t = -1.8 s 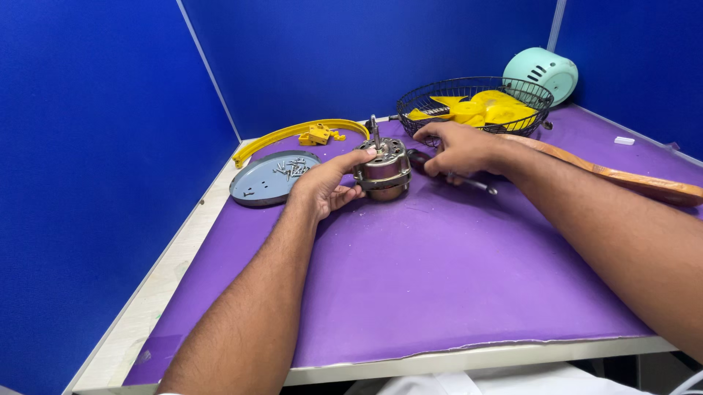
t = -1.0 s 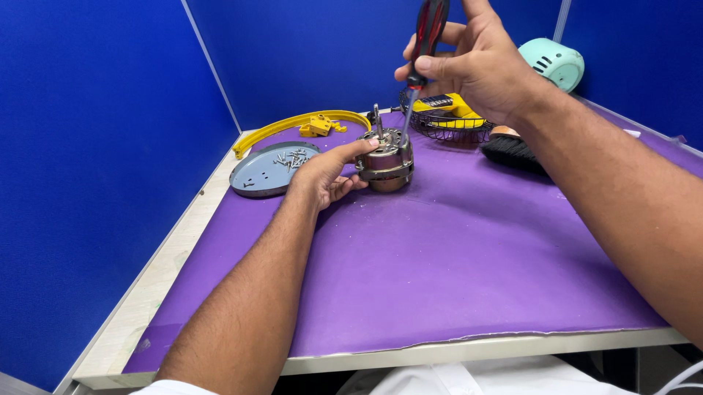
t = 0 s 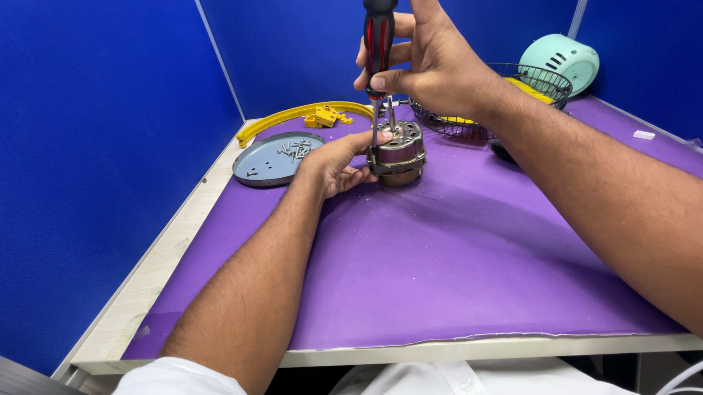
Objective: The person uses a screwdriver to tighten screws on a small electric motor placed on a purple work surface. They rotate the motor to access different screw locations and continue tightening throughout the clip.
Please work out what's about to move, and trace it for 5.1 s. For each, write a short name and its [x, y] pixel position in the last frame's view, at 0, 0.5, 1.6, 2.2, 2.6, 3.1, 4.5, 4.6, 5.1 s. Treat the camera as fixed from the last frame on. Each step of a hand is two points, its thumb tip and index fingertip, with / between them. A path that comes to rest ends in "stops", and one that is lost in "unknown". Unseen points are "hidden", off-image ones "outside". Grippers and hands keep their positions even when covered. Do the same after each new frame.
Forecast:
black and red screwdriver: [378, 72] [374, 73] [375, 74] [379, 69] [377, 70] [373, 67] [396, 60] stops
left hand: [386, 132]/[380, 156] [385, 133]/[381, 156] [378, 185]/[368, 166] [373, 185]/[372, 153] [370, 182]/[369, 152] [373, 179]/[367, 153] [368, 174]/[370, 145] [371, 172]/[375, 135] [385, 181]/[396, 116]
right hand: [376, 79]/outside [360, 79]/outside [364, 72]/outside [367, 69]/[381, 6] [377, 69]/[377, 7] [363, 60]/outside [386, 33]/[401, 19] [384, 37]/[399, 26] [394, 31]/[387, 21]

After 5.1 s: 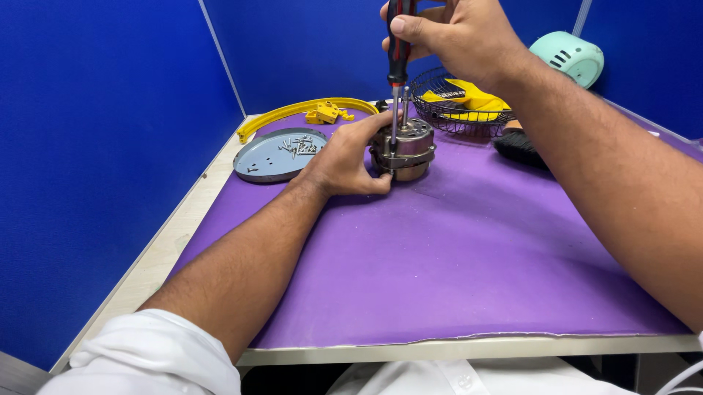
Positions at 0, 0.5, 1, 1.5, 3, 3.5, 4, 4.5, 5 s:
black and red screwdriver: [399, 59] [401, 51] [394, 55] [396, 51] [393, 50] [402, 50] [405, 51] [407, 61] [414, 63]
left hand: [388, 176]/[400, 111] [394, 170]/[394, 128] [394, 170]/[393, 124] [396, 169]/[394, 125] [398, 170]/[390, 128] [398, 172]/[391, 131] [401, 172]/[392, 129] [401, 177]/[395, 126] [400, 175]/[402, 124]
right hand: [400, 25]/[393, 15] [409, 20]/[398, 8] [379, 39]/[395, 21] [385, 30]/[393, 15] [370, 27]/[388, 10] [401, 1]/outside [376, 28]/[414, 15] [386, 58]/[409, 17] [390, 47]/[410, 24]

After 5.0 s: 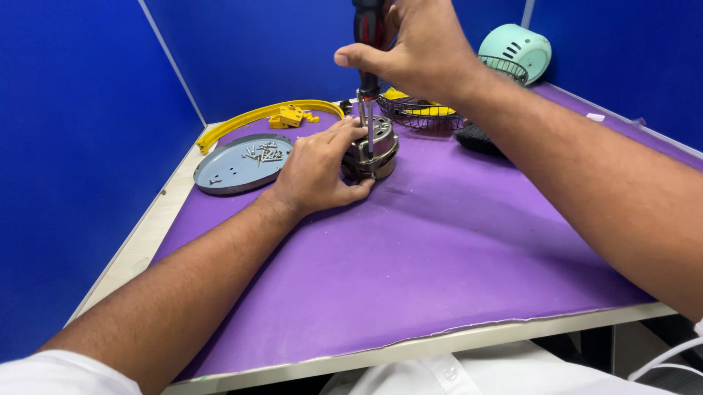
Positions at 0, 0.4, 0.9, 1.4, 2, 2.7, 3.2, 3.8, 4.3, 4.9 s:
small metal electric motor: [372, 149] [374, 149] [373, 140] [375, 138] [347, 136] [352, 146] [350, 140] [360, 144] stops
black and red screwdriver: [369, 70] [372, 68] [486, 44] [466, 128] [467, 132] [457, 101] [429, 123] [440, 122] [439, 103] [436, 112]
left hand: [368, 182]/[364, 132] [371, 181]/[366, 128] [373, 172]/[383, 128] [379, 167]/[380, 144] [353, 135]/[334, 123] [336, 142]/[335, 125] [359, 168]/[342, 139] [363, 161]/[347, 140] [359, 158]/[348, 142] [355, 157]/[351, 140]
right hand: [344, 55]/[362, 32] [358, 38]/[363, 20] [494, 11]/[532, 8] [447, 145]/[464, 123] [458, 147]/[450, 145] [453, 99]/[445, 56] [405, 133]/[398, 108] [432, 140]/[410, 124] [420, 120]/[400, 94] [423, 134]/[397, 119]

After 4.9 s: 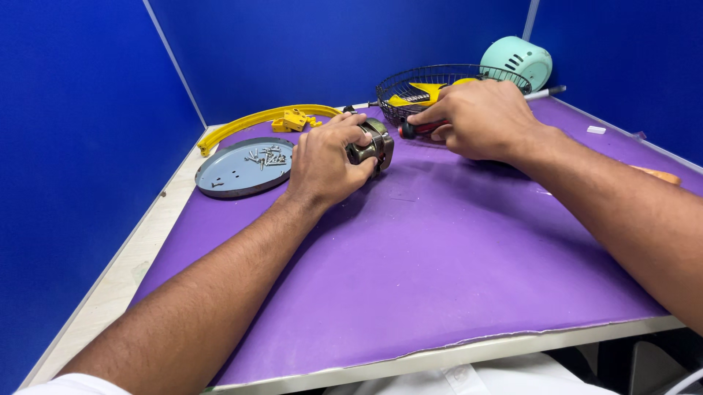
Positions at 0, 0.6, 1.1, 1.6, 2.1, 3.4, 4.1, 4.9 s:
black and red screwdriver: [450, 118] [440, 115] [427, 133] [446, 124] [498, 170] stops
left hand: [368, 160]/[365, 143] [369, 162]/[357, 144] [372, 162]/[362, 142] [368, 161]/[354, 144] [355, 158]/[346, 141] [375, 145]/[365, 127] [382, 145]/[374, 130] [379, 145]/[364, 132]
right hand: [436, 139]/[412, 123] [427, 121]/[416, 99] [416, 136]/[401, 121] [434, 123]/[422, 110] [458, 146]/[434, 142] [396, 131]/[388, 122] [399, 124]/[391, 116] [394, 137]/[387, 127]

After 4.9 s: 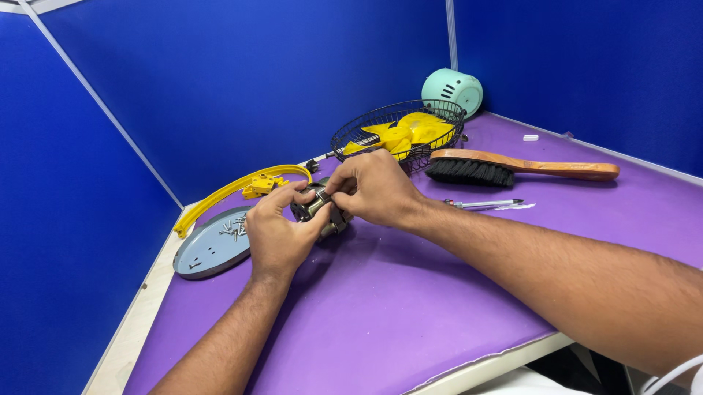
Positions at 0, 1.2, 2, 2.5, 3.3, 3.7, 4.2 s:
left hand: [326, 206]/[309, 197] [328, 208]/[314, 197] [332, 205]/[319, 191] [339, 205]/[323, 190] [330, 207]/[317, 196] [323, 206]/[310, 197] [319, 215]/[309, 205]
right hand: [337, 196]/[330, 188] [341, 188]/[337, 180] [353, 179]/[341, 174] [344, 191]/[344, 181] [340, 186]/[341, 183] [335, 185]/[335, 180] [335, 193]/[336, 187]

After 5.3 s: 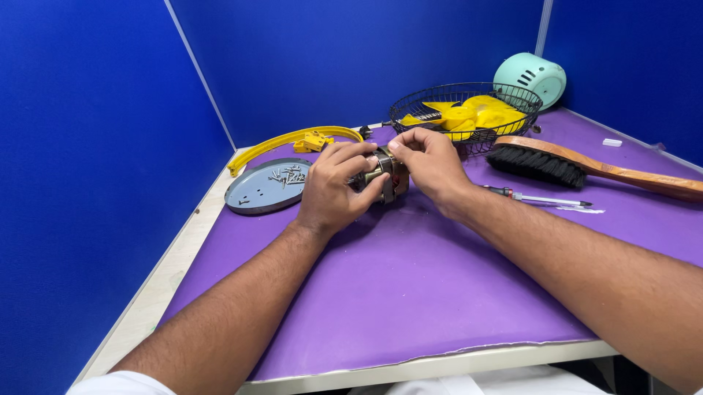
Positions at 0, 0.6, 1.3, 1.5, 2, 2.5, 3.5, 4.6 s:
small metal electric motor: [382, 176] [381, 176] [383, 181] [392, 177] [396, 175] [396, 181] [375, 178] [389, 168]
black and red screwdriver: [500, 192] [500, 192] [500, 192] [500, 192] [500, 192] [500, 192] [500, 192] [518, 116]
left hand: [382, 180]/[371, 166] [377, 170]/[371, 159] [395, 169]/[398, 151] [398, 165]/[400, 144] [402, 170]/[410, 148] [409, 160]/[410, 140] [374, 144]/[362, 150] [411, 165]/[383, 141]
right hand: [394, 145]/[392, 153] [394, 159]/[395, 155] [407, 155]/[406, 156] [413, 148]/[410, 156] [411, 155]/[418, 155] [411, 154]/[408, 151] [473, 104]/[466, 84] [546, 103]/[572, 85]

